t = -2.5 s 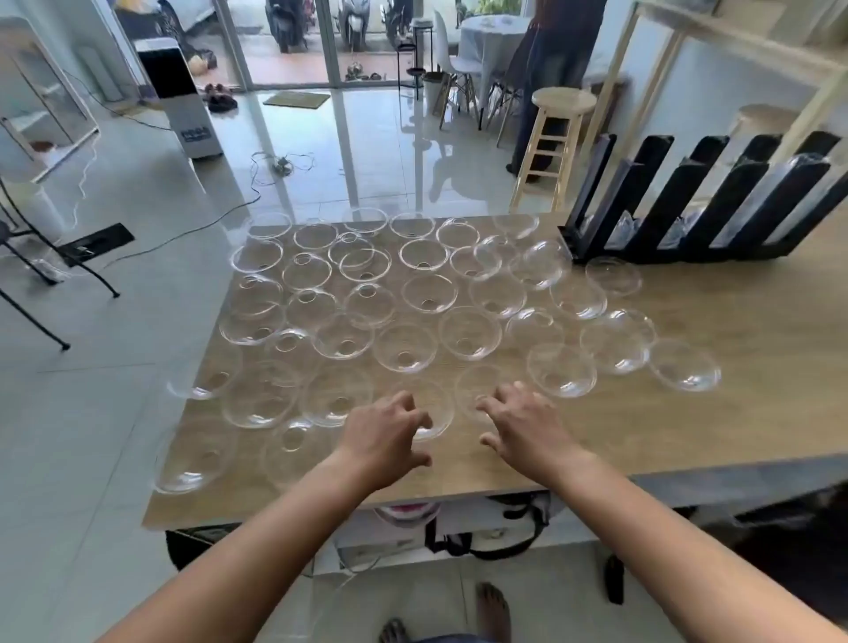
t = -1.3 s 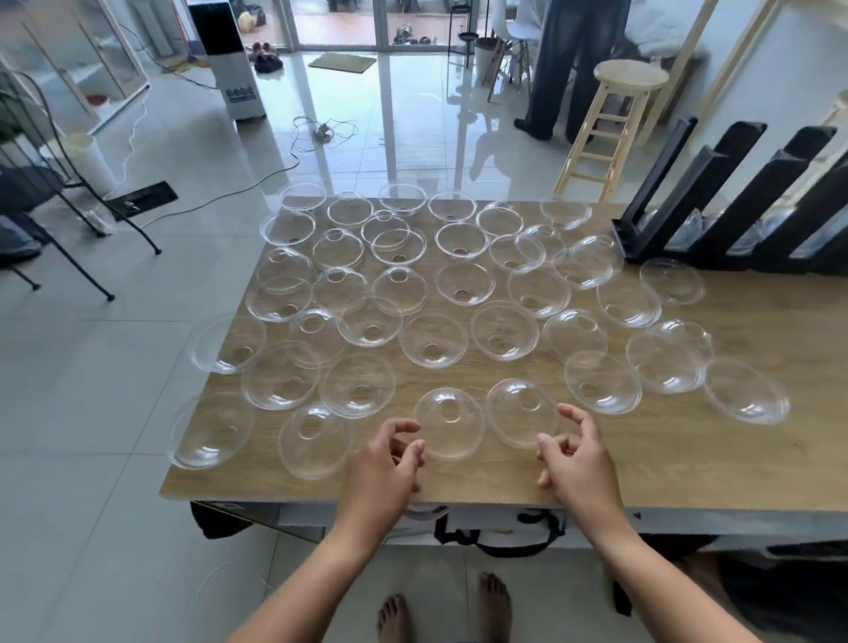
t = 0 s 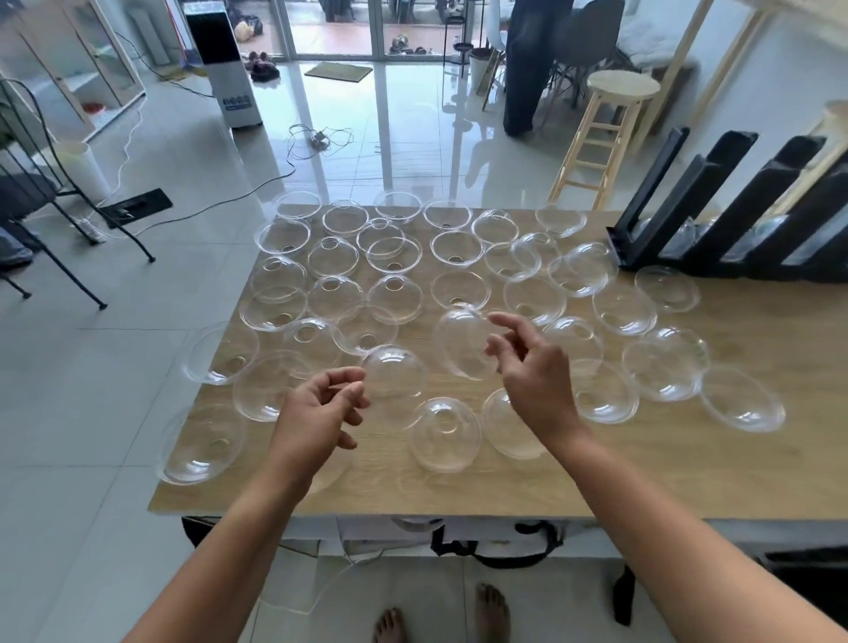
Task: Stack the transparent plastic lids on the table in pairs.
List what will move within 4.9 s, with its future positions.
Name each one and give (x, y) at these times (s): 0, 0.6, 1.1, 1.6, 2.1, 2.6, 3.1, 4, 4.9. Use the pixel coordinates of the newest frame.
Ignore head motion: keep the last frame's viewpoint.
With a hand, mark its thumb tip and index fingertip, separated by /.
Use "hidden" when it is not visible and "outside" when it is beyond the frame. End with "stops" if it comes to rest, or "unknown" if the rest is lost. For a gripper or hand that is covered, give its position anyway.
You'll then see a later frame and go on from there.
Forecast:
clear plastic dome lid stack: (444, 434) (444, 434) (436, 427) (428, 428) stops
clear plastic dome lid: (390, 386) (437, 423) hidden hidden hidden hidden hidden hidden hidden
clear plastic dome lid: (468, 342) (517, 425) hidden hidden hidden hidden hidden hidden hidden
clear plastic dome lid: (201, 444) (201, 444) (201, 444) (201, 444) (197, 448) (206, 420) (412, 407) hidden hidden
clear plastic dome lid: (315, 457) (315, 457) (315, 457) (308, 456) (301, 454) (309, 442) (507, 412) hidden hidden
left hand: (357, 387)/(363, 376) (400, 411)/(406, 402) (452, 449)/(442, 387) (379, 414)/(365, 369) (217, 510)/(200, 479) (197, 446)/(204, 451) (381, 419)/(393, 399) (447, 454)/(434, 385) (293, 429)/(283, 413)
right hand: (494, 339)/(488, 320) (552, 444)/(553, 426) (507, 439)/(535, 393) (426, 435)/(434, 390) (297, 475)/(301, 439) (306, 467)/(320, 447) (497, 414)/(511, 405) (489, 441)/(513, 398) (370, 354)/(366, 343)

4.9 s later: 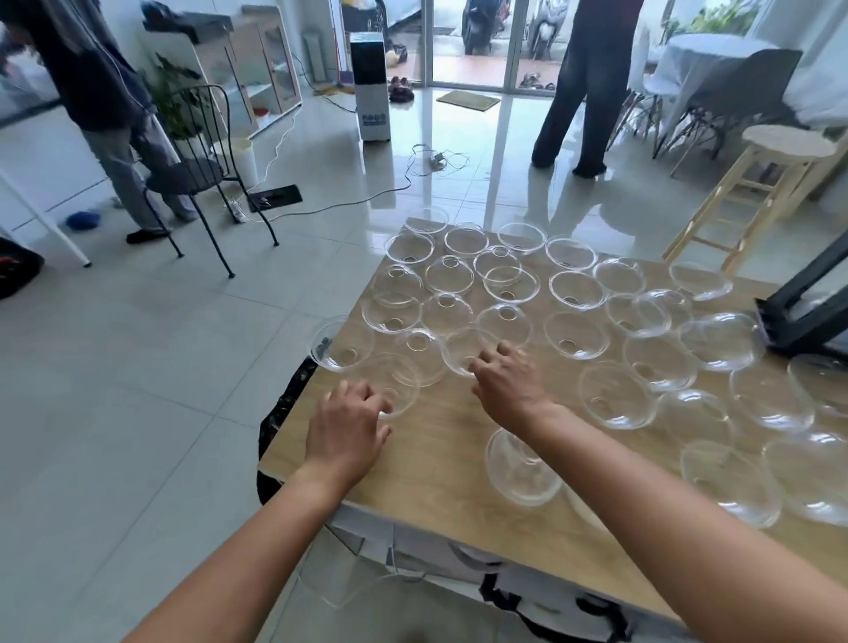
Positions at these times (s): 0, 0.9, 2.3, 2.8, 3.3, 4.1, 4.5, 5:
clear plastic dome lid stack: (523, 465) (523, 465) (526, 456) (520, 457) (520, 457) (520, 457) (530, 443) (530, 443)
clear plastic dome lid: (383, 384) (533, 419) hidden hidden hidden hidden hidden hidden
clear plastic dome lid: (470, 351) (622, 432) hidden hidden hidden hidden hidden hidden
clear plastic dome lid: (616, 394) (616, 394) (616, 394) (620, 396) (579, 362) (528, 449) hidden hidden
clear plastic dome lid: (730, 483) (730, 483) (730, 483) (722, 481) (700, 441) (612, 475) hidden hidden
left hand: (391, 431)/(386, 413) (487, 406)/(508, 406) (550, 459)/(548, 415) (597, 423)/(606, 408) (548, 356)/(554, 358) (520, 436)/(509, 387) (539, 478)/(554, 409) (705, 442)/(721, 403)
right hand: (476, 378)/(471, 366) (673, 451)/(658, 429) (611, 489)/(643, 445) (715, 534)/(720, 510) (748, 457)/(742, 439) (630, 469)/(652, 443) (596, 494)/(629, 435) (788, 518)/(816, 482)

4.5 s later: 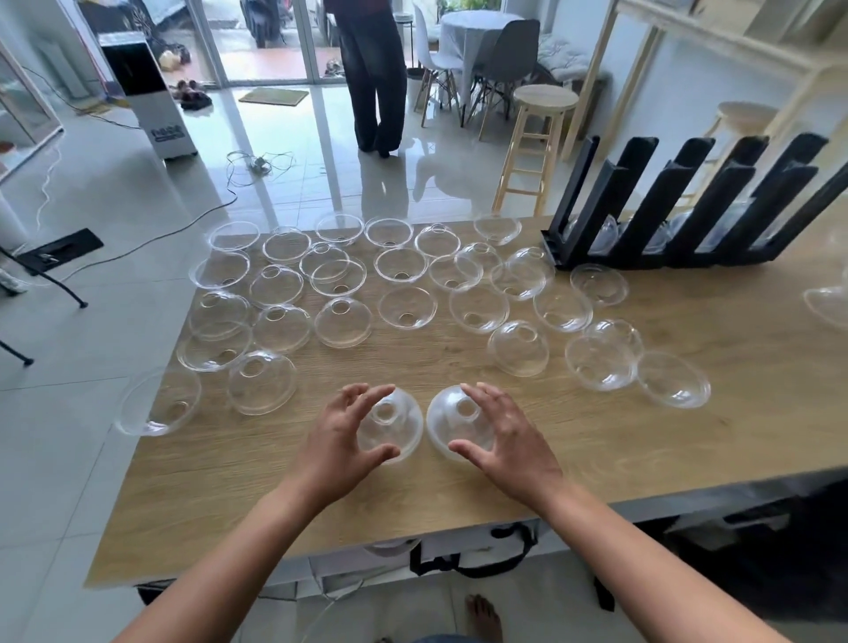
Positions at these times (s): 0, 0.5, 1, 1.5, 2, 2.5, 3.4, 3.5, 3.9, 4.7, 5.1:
clear plastic dome lid: (518, 347) (518, 347) (518, 363) (442, 347) (387, 414) hidden hidden hidden hidden hidden hidden
clear plastic dome lid: (602, 361) (602, 361) (592, 368) (537, 358) (466, 411) hidden hidden hidden hidden hidden hidden
clear plastic dome lid: (615, 342) (615, 342) (615, 342) (615, 342) (615, 342) (615, 342) (615, 342) (615, 342) (620, 339) (392, 401) hidden
clear plastic dome lid: (673, 379) (673, 379) (673, 379) (673, 379) (673, 379) (673, 379) (673, 379) (673, 379) (688, 369) (468, 402) hidden
left hand: (399, 453)/(393, 386) (520, 364)/(523, 328) (537, 367)/(523, 351) (455, 347)/(436, 336) (406, 419)/(388, 409) (401, 430)/(387, 399) (624, 353)/(632, 316) (621, 355)/(623, 324) (627, 354)/(621, 335) (401, 415)/(392, 391) (406, 434)/(400, 356)
right hand: (450, 444)/(463, 382) (589, 397)/(598, 362) (604, 400)/(596, 393) (582, 349)/(570, 338) (505, 401)/(492, 397) (450, 430)/(461, 378) (659, 410)/(664, 383) (670, 412)/(666, 388) (696, 390)/(685, 381) (511, 389)/(498, 383) (491, 379)/(501, 363)

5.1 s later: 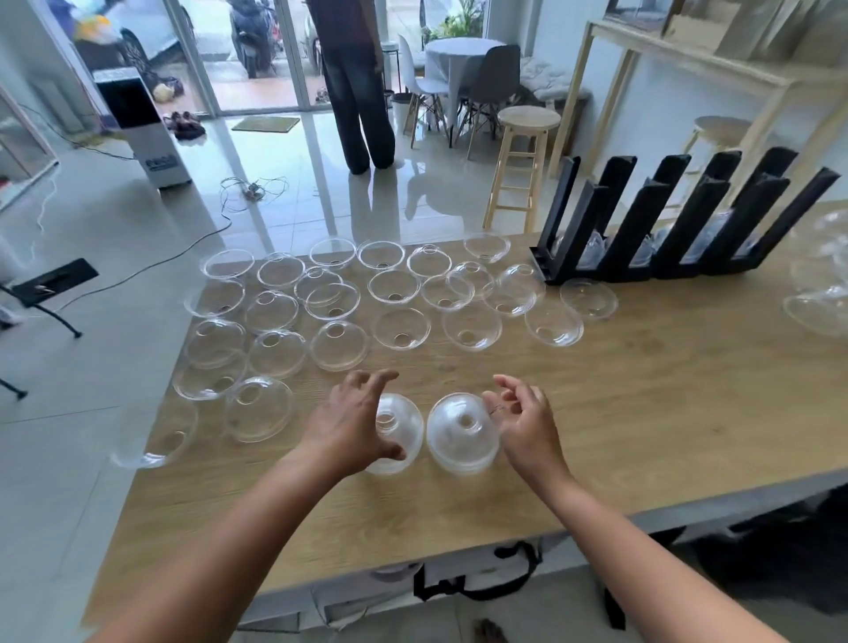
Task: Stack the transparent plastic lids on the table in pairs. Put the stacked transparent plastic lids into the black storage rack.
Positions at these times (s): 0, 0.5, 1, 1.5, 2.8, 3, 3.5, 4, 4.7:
clear plastic dome lid stack: (462, 432) (468, 426) (474, 427) (482, 435) (701, 140) (707, 136) (666, 172) (649, 221) (646, 234)
left hand: (404, 455)/(395, 377) (394, 453)/(394, 376) (488, 468)/(466, 382) (487, 473)/(469, 392) (692, 142)/(703, 106) (701, 129)/(697, 114) (670, 156)/(666, 148) (652, 199)/(638, 198) (675, 183)/(651, 205)
right hand: (486, 397)/(496, 380) (450, 444)/(454, 388) (519, 404)/(517, 440) (514, 417)/(507, 434) (721, 157)/(718, 158) (718, 153)/(720, 150) (679, 192)/(675, 187) (653, 243)/(655, 234) (653, 260)/(650, 251)

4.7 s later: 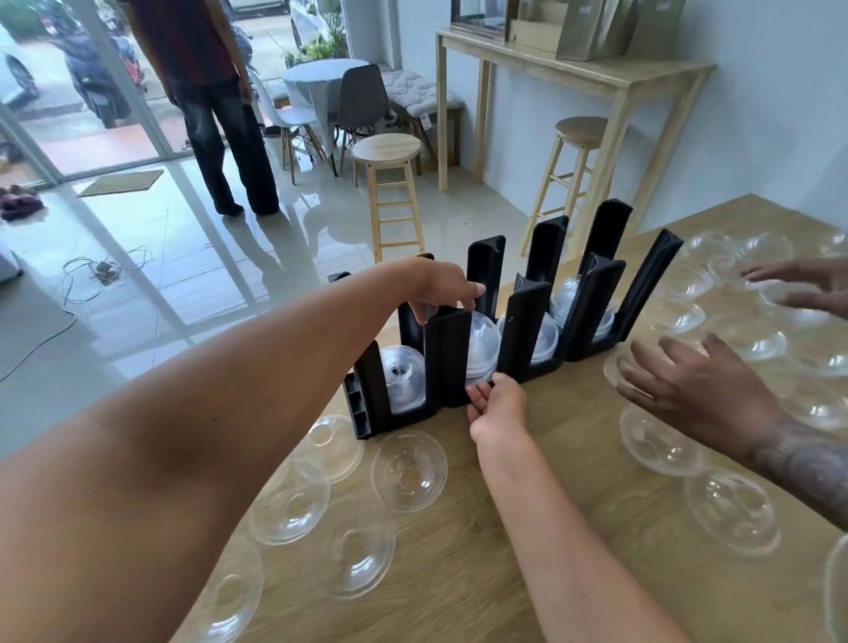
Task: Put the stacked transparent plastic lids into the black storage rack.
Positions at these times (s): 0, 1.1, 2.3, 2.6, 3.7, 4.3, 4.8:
clear plastic dome lid stack: outside outside outside outside (381, 304) (400, 357) (401, 365)
left hand: (484, 285)/(470, 308) outside outside outside (372, 295)/(365, 278) (389, 341)/(380, 327) (381, 324)/(389, 330)
right hand: (488, 382)/(481, 373) outside outside outside (392, 337)/(396, 323) (407, 389)/(404, 384) (408, 403)/(406, 397)

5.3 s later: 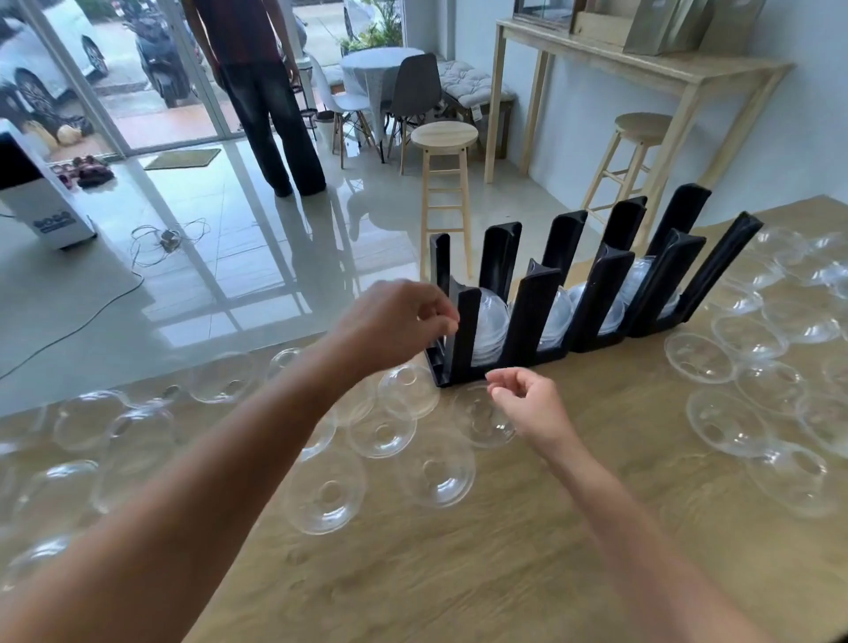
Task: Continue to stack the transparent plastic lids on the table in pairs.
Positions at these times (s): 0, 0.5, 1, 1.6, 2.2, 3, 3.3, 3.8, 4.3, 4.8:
clear plastic dome lid: (435, 468) (436, 476) (380, 595) outside outside outside outside (271, 642) stops
clear plastic dome lid: (485, 414) (487, 428) (449, 533) (388, 627) (388, 627) (388, 627) (388, 627) (375, 588) (387, 570) (387, 570)
clear plastic dome lid: (325, 492) (325, 492) (325, 492) (325, 492) (319, 506) outside hidden hidden hidden hidden
clear plastic dome lid: (382, 427) (382, 427) (382, 427) (382, 427) (383, 440) (417, 558) hidden hidden hidden hidden
clear plastic dome lid: (228, 508) (228, 508) (228, 508) (228, 508) (228, 508) (228, 508) (228, 508) (228, 508) (229, 507) (204, 531)
clear plastic dome lid: (300, 431) (300, 431) (300, 431) (300, 431) (300, 431) (300, 431) (300, 431) (300, 431) (299, 431) (329, 468)
left hand: (452, 324)/(456, 322) (419, 502)/(428, 493) (340, 580)/(349, 574) (278, 590)/(280, 557) (312, 542)/(311, 531) outside/(251, 628) outside/(273, 635) outside/(253, 588) (214, 570)/(214, 550) (144, 559)/(152, 553)
right hand: (499, 388)/(488, 375) (489, 455)/(481, 446) (498, 493)/(483, 483) (429, 496)/(419, 473) (395, 461)/(390, 454) (447, 523)/(433, 539) (398, 572)/(427, 504) (361, 610)/(384, 517) (322, 468)/(304, 441) (345, 445)/(337, 449)

